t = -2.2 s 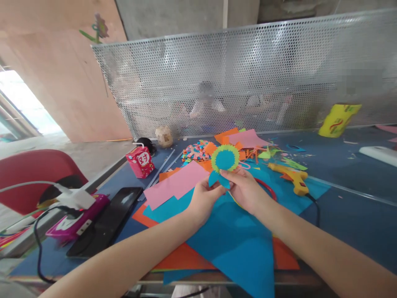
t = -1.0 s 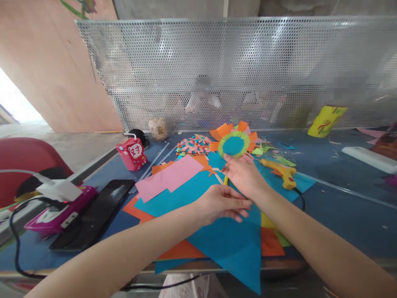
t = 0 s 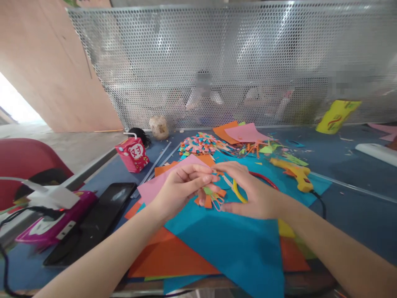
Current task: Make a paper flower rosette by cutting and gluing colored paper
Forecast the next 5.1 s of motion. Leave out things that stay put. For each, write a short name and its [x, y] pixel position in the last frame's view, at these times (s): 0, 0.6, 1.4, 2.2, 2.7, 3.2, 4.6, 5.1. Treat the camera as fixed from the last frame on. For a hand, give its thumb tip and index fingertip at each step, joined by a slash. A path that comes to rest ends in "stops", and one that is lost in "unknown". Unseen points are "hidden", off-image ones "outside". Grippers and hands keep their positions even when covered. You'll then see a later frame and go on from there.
left hand: [213, 179]/[215, 175] [211, 178]/[209, 176] [215, 178]/[209, 176] [221, 189]/[213, 181] [213, 179]/[207, 163] [213, 180]/[212, 165] [216, 187]/[224, 171] [210, 176]/[200, 156]
right hand: [220, 202]/[213, 171] [223, 173]/[219, 172] [223, 176]/[217, 179] [223, 185]/[220, 191] [219, 176]/[209, 169] [220, 176]/[216, 171] [220, 188]/[207, 170] [229, 173]/[212, 162]

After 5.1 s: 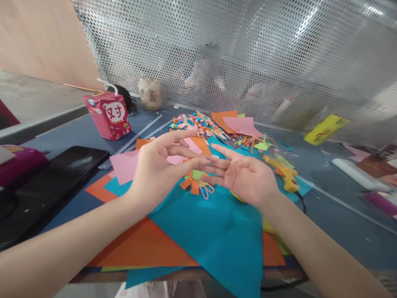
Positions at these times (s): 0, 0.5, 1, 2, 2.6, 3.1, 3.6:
left hand: [208, 158]/[201, 132] [219, 163]/[211, 139] [223, 157]/[216, 134] [212, 158]/[202, 140] unknown
right hand: [231, 160]/[212, 143] [247, 141]/[205, 136] [220, 162]/[221, 129] [255, 133]/[263, 119] [238, 146]/[240, 136] [230, 154]/[227, 144] [211, 175]/[200, 165]

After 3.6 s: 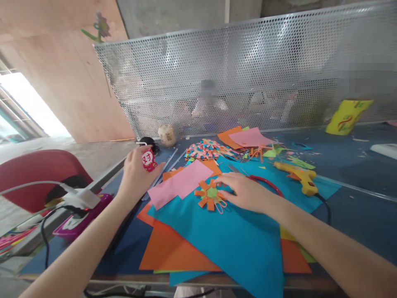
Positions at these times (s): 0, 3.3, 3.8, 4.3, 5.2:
red drink carton with straw: [145, 160] hidden [157, 170] [151, 166] [142, 160]

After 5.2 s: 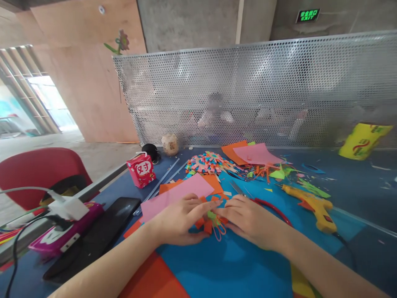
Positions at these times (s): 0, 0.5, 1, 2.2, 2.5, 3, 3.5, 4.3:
paper flower rosette: [212, 215] [220, 217] [217, 215] [217, 222] [218, 218] [212, 213] [220, 207] [231, 193]
notched pink paper sheet: [175, 195] [175, 195] [175, 195] [175, 195] [175, 195] [175, 195] [175, 195] [180, 203]
left hand: [208, 232]/[222, 205] [208, 210]/[206, 186] [207, 196]/[204, 187] [203, 193]/[200, 178] [208, 201]/[202, 184] [203, 195]/[199, 181] [205, 197]/[200, 183] [200, 212]/[198, 197]
right hand: [227, 220]/[213, 213] [232, 197]/[228, 187] [224, 209]/[222, 192] [222, 215]/[219, 201] [224, 209]/[224, 196] [221, 212]/[219, 202] [228, 199]/[230, 192] [241, 188]/[242, 186]

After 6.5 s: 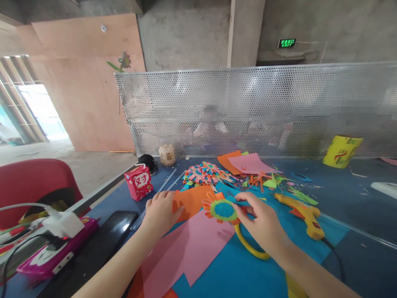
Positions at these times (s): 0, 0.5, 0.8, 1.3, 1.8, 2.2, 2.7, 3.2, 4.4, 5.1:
paper flower rosette: [223, 209] [221, 213] [224, 210] [228, 201] [228, 202] [229, 202] [228, 200] [202, 247] stops
notched orange paper sheet: [188, 202] [188, 203] [188, 202] [185, 200] [184, 199] [187, 203] [181, 196] [163, 169] [169, 166] [167, 165]
scissors with yellow and red handles: [244, 230] [244, 230] [244, 230] [244, 230] [244, 230] [244, 230] [244, 230] [244, 230] [243, 202] [233, 217]
left hand: [181, 204]/[176, 195] [183, 203]/[173, 190] [179, 202]/[173, 190] [199, 251]/[203, 207] [191, 220]/[198, 201] [184, 205]/[178, 188] [166, 190]/[172, 186] [159, 179]/[158, 180] [174, 184]/[168, 172] [169, 182]/[166, 176]
right hand: [235, 206]/[233, 202] [231, 205]/[231, 204] [232, 200]/[235, 199] [237, 194]/[241, 193] [237, 195]/[240, 193] [238, 195]/[242, 193] [239, 194]/[242, 192] [223, 236]/[217, 223] [239, 206]/[242, 202] [224, 221]/[233, 218]

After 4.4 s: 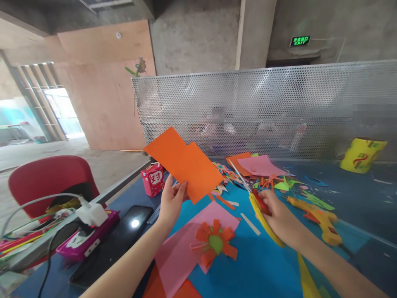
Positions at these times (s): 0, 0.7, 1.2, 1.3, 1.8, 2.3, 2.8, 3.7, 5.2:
notched orange paper sheet: [184, 165] [182, 163] [188, 163] [189, 163] [191, 165] [194, 167] [199, 173] [202, 178] [201, 180]
scissors with yellow and red handles: [256, 202] [246, 215] [246, 214] [246, 215] [247, 215] [247, 214] [247, 215] [248, 215] hidden
left hand: [189, 181]/[182, 171] [185, 179]/[181, 173] [191, 183]/[187, 176] [191, 183]/[187, 176] [191, 183]/[188, 176] [192, 182]/[189, 176] [193, 183]/[191, 177] [193, 185]/[191, 176] [197, 186]/[189, 171]
right hand: [251, 206]/[254, 202] [237, 219]/[246, 217] [237, 219]/[244, 217] [238, 219]/[245, 218] [238, 218]/[247, 219] [238, 218]/[247, 219] [239, 220]/[251, 221] [239, 220]/[251, 222] unknown

